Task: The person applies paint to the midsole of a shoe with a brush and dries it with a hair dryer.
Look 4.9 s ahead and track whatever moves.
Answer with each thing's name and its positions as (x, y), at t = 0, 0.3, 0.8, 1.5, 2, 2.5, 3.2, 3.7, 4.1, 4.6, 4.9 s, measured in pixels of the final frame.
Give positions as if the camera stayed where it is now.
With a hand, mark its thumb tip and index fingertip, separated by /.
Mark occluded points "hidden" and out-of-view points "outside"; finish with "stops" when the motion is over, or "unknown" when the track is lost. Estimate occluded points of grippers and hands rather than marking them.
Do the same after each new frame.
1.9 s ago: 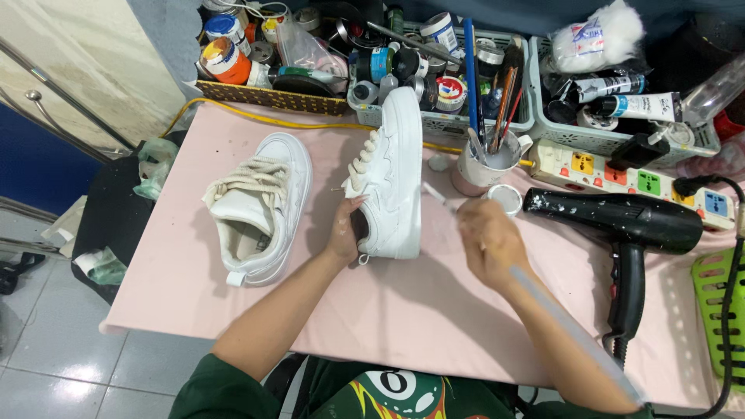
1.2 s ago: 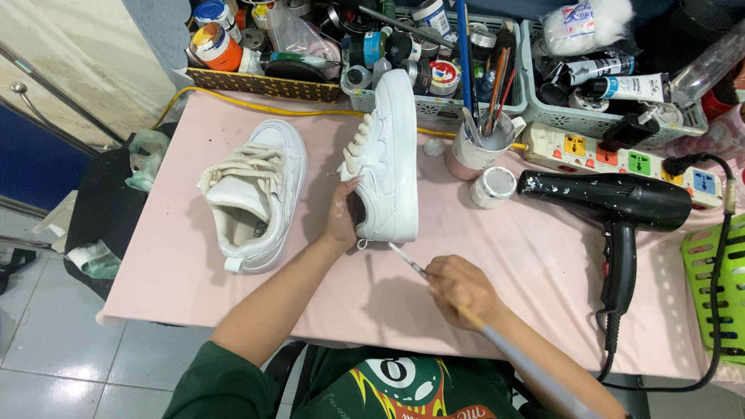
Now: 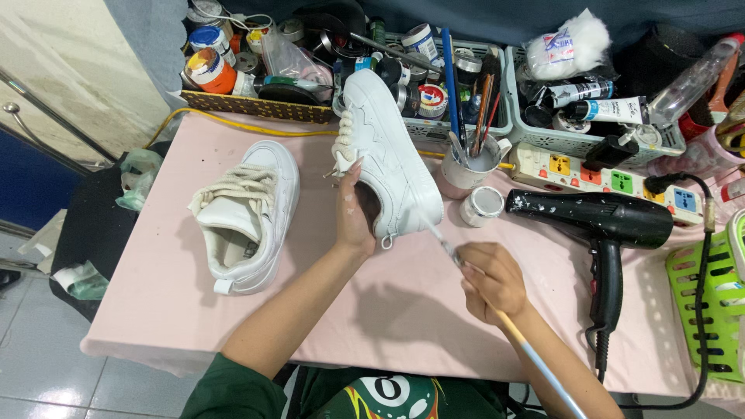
white sneaker: (387, 158) (387, 159) (385, 156) (388, 148) (391, 146) stops
long blue-handled paintbrush: (512, 329) (528, 323) (488, 320) (513, 325) (505, 319) (501, 325) (502, 321) (511, 322) (524, 319) (511, 324) (525, 318)
left hand: (354, 168)/(371, 153) (358, 172)/(370, 156) (356, 171)/(369, 157) (355, 152)/(372, 137) (359, 148)/(376, 137) (358, 149)/(375, 136) (360, 149)/(380, 135) (356, 156)/(373, 140) (354, 158)/(371, 142) (357, 161)/(376, 144) (359, 169)/(375, 157)
right hand: (456, 274)/(463, 274) (460, 266)/(462, 266) (442, 264)/(450, 259) (464, 280)/(469, 277) (465, 272)/(472, 269) (456, 285)/(462, 278) (466, 273)/(469, 276) (476, 269)/(477, 275) (489, 268)/(491, 269) (479, 275)/(480, 280) (486, 268)/(488, 266)

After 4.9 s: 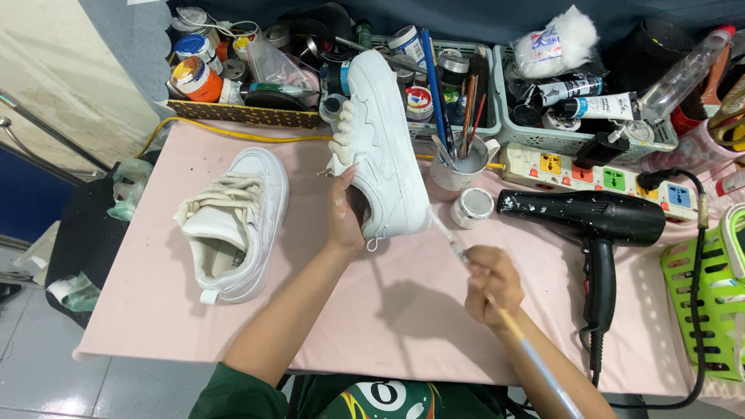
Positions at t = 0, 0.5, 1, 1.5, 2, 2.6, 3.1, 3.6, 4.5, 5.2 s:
white sneaker: (380, 148) (381, 144) (382, 139) (369, 144) (367, 141) (367, 147) (363, 141) (364, 146) (369, 158) (378, 175)
long blue-handled paintbrush: (511, 324) (497, 332) (523, 324) (503, 321) (476, 337) (507, 326) (510, 325) (578, 306) (524, 244) (523, 228)
left hand: (344, 175)/(361, 162) (351, 178)/(367, 161) (352, 183)/(361, 163) (335, 178)/(349, 161) (330, 175)/(346, 159) (324, 173)/(344, 155) (325, 182)/(349, 166) (329, 199)/(345, 181) (331, 202)/(349, 182) (338, 203)/(355, 191)
right hand: (472, 273)/(474, 271) (455, 283)/(453, 279) (477, 275)/(475, 270) (467, 277)/(467, 276) (449, 288)/(454, 296) (458, 283)/(458, 276) (460, 285)/(457, 283) (513, 264)/(511, 260) (448, 187)/(458, 188) (431, 214)/(433, 209)

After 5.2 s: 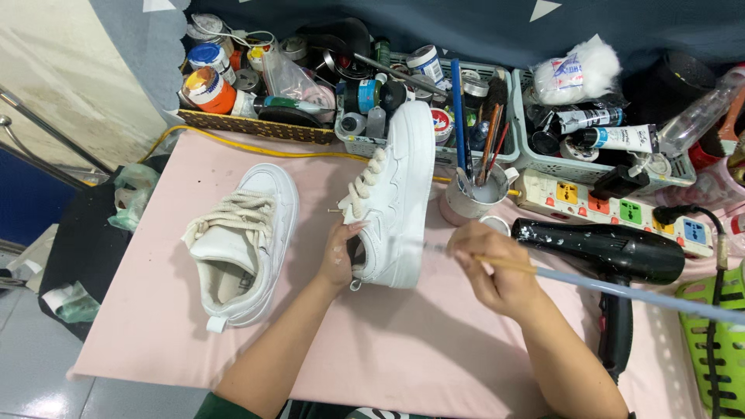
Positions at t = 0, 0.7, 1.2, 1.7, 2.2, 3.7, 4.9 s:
white sneaker: (395, 199) (401, 210) (401, 217) (402, 216) (401, 217) (389, 225) (387, 215)
long blue-handled paintbrush: (553, 275) (507, 301) (503, 297) (520, 296) (525, 298) (577, 266) (532, 304)
left hand: (353, 226)/(369, 213) (356, 235)/(375, 226) (355, 231)/(379, 224) (362, 237)/(379, 227) (362, 240)/(373, 229) (353, 241)/(370, 228) (345, 239)/(364, 223)
right hand: (455, 251)/(458, 248) (454, 236)/(471, 243) (465, 226)/(476, 238) (461, 238)/(476, 244) (458, 248)/(473, 251) (519, 238)/(530, 239) (466, 245)/(477, 248)

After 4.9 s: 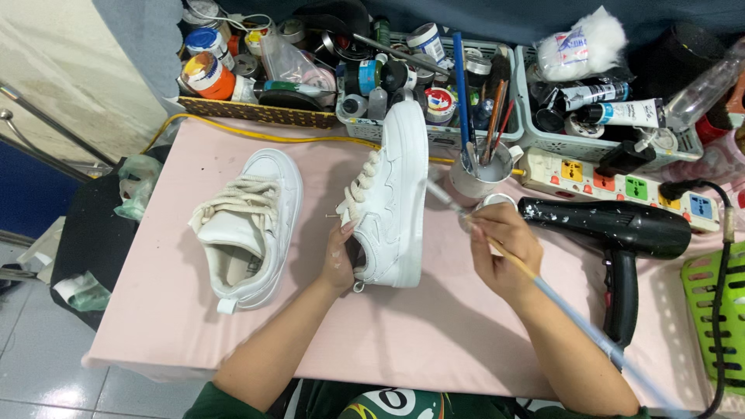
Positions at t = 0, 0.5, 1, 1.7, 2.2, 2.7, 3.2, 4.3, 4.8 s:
long blue-handled paintbrush: (540, 283) (529, 270) (513, 288) (540, 281) (539, 279) (542, 270) (532, 279) (496, 303) (475, 312)
left hand: (349, 224)/(368, 207) (341, 222)/(360, 206) (342, 222)/(366, 208) (336, 219)/(353, 203) (334, 219)/(358, 206) (336, 223)/(357, 206) (343, 227)/(359, 209) (345, 227)/(362, 209) (348, 225)/(371, 211)
right hand: (472, 226)/(484, 228) (460, 216)/(470, 215) (457, 229)/(467, 233) (443, 249)/(459, 252) (445, 251)/(460, 254) (458, 241)/(467, 237) (461, 230)/(474, 231) (446, 234)/(464, 246) (432, 245)/(451, 259)

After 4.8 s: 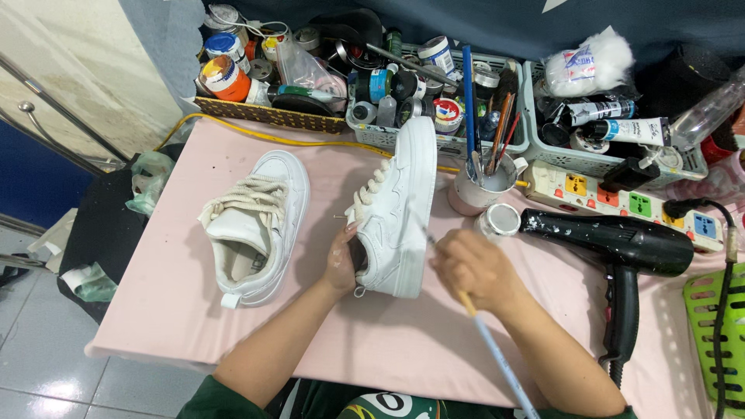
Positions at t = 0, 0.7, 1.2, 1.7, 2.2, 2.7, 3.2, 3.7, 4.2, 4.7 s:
white sneaker: (398, 212) (391, 211) (393, 206) (396, 209) (393, 204) (383, 197) stops
long blue-handled paintbrush: (475, 315) (600, 247) (627, 224) (557, 255) (602, 273) (671, 255) (494, 363) (505, 358) (545, 300) (550, 292)
right hand: (435, 249)/(452, 263) (526, 217)/(535, 218) (571, 201)/(586, 203) (480, 215)/(495, 220) (534, 229)/(548, 237) (659, 230)/(664, 247) (445, 303)/(463, 310) (439, 298)/(457, 304) (452, 270)/(466, 272) (463, 262)/(474, 265)

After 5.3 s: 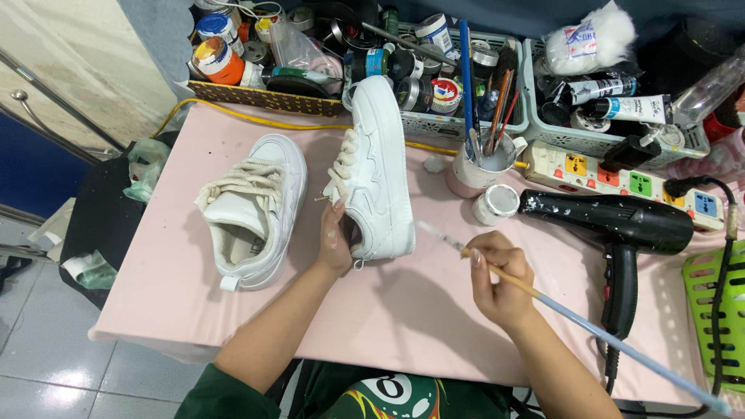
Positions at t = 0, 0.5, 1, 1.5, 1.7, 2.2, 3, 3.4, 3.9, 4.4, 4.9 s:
white sneaker: (375, 172) (373, 173) (368, 170) (368, 168) (369, 171) (374, 167) (397, 154) (400, 158) (382, 183) stops
long blue-handled paintbrush: (547, 300) (544, 290) (526, 336) (543, 319) (522, 329) (504, 353) (540, 350) (547, 328) (660, 276) (529, 215) (529, 221)
left hand: (339, 204)/(357, 187) (332, 201)/(350, 184) (327, 198)/(352, 183) (329, 200)/(348, 183) (329, 201)/(351, 183) (335, 192)/(356, 172) (355, 184)/(375, 165) (357, 197)/(366, 178) (337, 202)/(353, 186) (336, 201)/(356, 189) (340, 197)/(360, 185)
right hand: (471, 254)/(486, 257) (468, 258)/(480, 259) (453, 285)/(467, 291) (468, 272)/(481, 277) (457, 282)/(472, 290) (451, 295)/(465, 309) (478, 289)/(489, 300) (481, 284)/(494, 286) (606, 221)/(627, 221) (529, 198)/(525, 184) (595, 190)/(615, 171)

